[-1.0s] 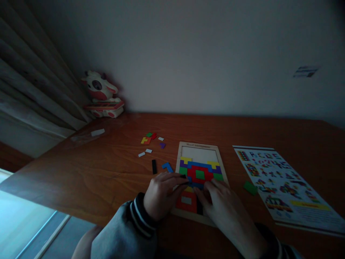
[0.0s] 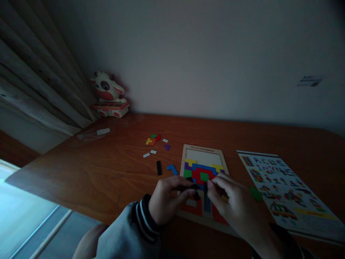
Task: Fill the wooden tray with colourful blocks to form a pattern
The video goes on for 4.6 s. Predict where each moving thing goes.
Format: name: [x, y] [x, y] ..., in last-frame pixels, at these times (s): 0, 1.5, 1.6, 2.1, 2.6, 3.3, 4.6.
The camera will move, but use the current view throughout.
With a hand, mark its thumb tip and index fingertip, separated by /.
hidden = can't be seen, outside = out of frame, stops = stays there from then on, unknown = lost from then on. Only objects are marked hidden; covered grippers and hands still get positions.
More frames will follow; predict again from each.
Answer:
black bar block: [192, 188] [181, 176] [177, 174] [162, 172] [162, 170] stops
black bar block: [205, 190] [186, 194] [184, 190] [164, 174] [165, 170] [166, 170] [179, 173]
left hand: [195, 193]/[196, 189] [185, 184]/[186, 175] [182, 182]/[184, 175] [160, 167]/[161, 163] [159, 166]/[161, 161] [159, 166]/[162, 161] [159, 163]/[160, 159]
right hand: [209, 184]/[213, 197] [188, 187]/[189, 188] [185, 184]/[188, 186] [184, 172]/[185, 161] [193, 172]/[191, 161] [221, 170]/[214, 166] [187, 179]/[185, 180]

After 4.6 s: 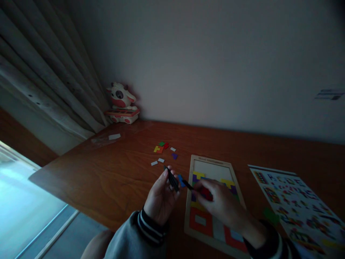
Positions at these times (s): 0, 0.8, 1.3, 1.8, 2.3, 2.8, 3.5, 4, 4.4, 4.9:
black bar block: [172, 179] [178, 156] [173, 154] [185, 161] [182, 163] [183, 165] [208, 174] [209, 176] [214, 175] [215, 176]
black bar block: [188, 186] [240, 168] [244, 170] [242, 174] [243, 176] [244, 178] [217, 182] [216, 179] [217, 183] [219, 185]
left hand: [168, 173]/[169, 169] [181, 147]/[180, 150] [175, 146]/[175, 150] [188, 160]/[190, 160] [187, 165]/[188, 162] [188, 166]/[187, 163] [206, 166]/[203, 164] [212, 172]/[208, 168] [220, 180]/[214, 175] [220, 180]/[215, 177]
right hand: [196, 193]/[194, 194] [248, 177]/[248, 178] [253, 176]/[252, 178] [251, 178]/[248, 178] [247, 181]/[250, 183] [247, 182]/[251, 186] [223, 189]/[220, 191] [222, 186]/[217, 178] [218, 190]/[214, 192] [218, 193]/[213, 189]

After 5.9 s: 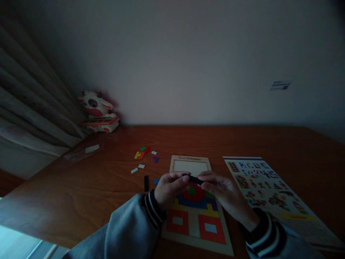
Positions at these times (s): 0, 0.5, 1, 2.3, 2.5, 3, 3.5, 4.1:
black bar block: [192, 179] [191, 178] [192, 184] [189, 184] [194, 179] [219, 169] stops
black bar block: [198, 181] [198, 180] [199, 185] [196, 185] [199, 181] [221, 170] stops
left hand: [189, 178]/[189, 175] [191, 183]/[190, 175] [194, 191]/[195, 181] [196, 190]/[197, 185] [192, 184]/[191, 176] [160, 159]/[160, 154] [139, 168]/[140, 165] [156, 162]/[155, 152]
right hand: [202, 185]/[199, 180] [201, 186]/[199, 177] [201, 189]/[196, 182] [196, 192]/[194, 184] [201, 185]/[199, 180] [222, 171]/[223, 171] [223, 175]/[225, 173] [221, 174]/[224, 172]

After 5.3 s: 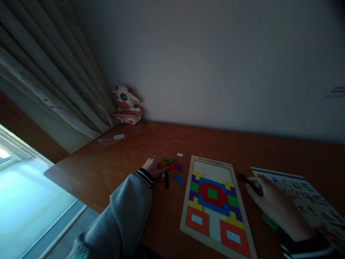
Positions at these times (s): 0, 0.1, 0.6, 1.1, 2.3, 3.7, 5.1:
yellow T-shaped block: [163, 163] [163, 164] [165, 165] [165, 164] [168, 163] [223, 178] [220, 180]
left hand: [170, 168]/[170, 159] [170, 168]/[170, 160] [171, 172]/[172, 163] [163, 170]/[164, 161] [172, 168]/[173, 159] [163, 170]/[166, 166] [172, 178]/[174, 171]
right hand: [247, 184]/[248, 182] [246, 185]/[248, 183] [248, 184]/[248, 182] [247, 184]/[248, 182] [245, 181]/[249, 180] [232, 184]/[228, 179] [230, 187]/[224, 182]

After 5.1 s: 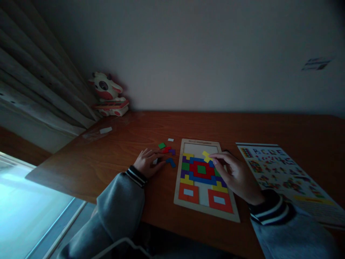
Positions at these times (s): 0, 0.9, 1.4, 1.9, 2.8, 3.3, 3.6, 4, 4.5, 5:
yellow T-shaped block: [207, 157] [200, 177] [201, 184] [201, 186] [202, 186] [202, 186] [202, 187] [201, 186] [200, 185] [209, 170]
left hand: [163, 162]/[165, 156] [173, 168]/[175, 164] [173, 168]/[175, 164] [173, 168]/[175, 164] [173, 168]/[175, 164] [173, 168]/[175, 164] [173, 168]/[175, 164] [173, 168]/[175, 165] [172, 168]/[175, 165] [168, 160]/[170, 158]
right hand: [215, 161]/[210, 158] [206, 180]/[202, 178] [205, 188]/[201, 183] [204, 187]/[200, 184] [208, 171]/[206, 168] [201, 180]/[201, 171] [201, 186]/[201, 176] [203, 193]/[198, 180] [204, 191]/[196, 184] [219, 175]/[212, 171]

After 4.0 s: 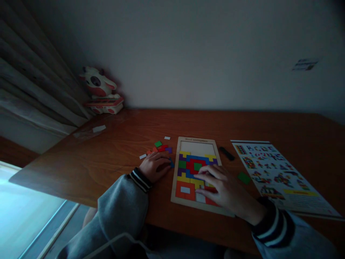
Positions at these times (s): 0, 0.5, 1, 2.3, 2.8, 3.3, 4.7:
yellow T-shaped block: [198, 183] [197, 182] [205, 168] hidden [227, 161] stops
red block: [163, 148] [163, 148] [163, 148] [162, 150] [198, 173] [202, 180] [196, 182]
left hand: [169, 166]/[172, 163] [169, 166]/[171, 163] [164, 159]/[167, 156] [164, 152]/[167, 148] [188, 178]/[196, 176] [194, 183]/[200, 179] [191, 177]/[198, 175]
right hand: [199, 190]/[194, 178] [201, 188]/[193, 182] [215, 172]/[209, 168] [227, 164]/[221, 161] [212, 178]/[206, 169] [206, 186]/[201, 181] [202, 189]/[199, 182]

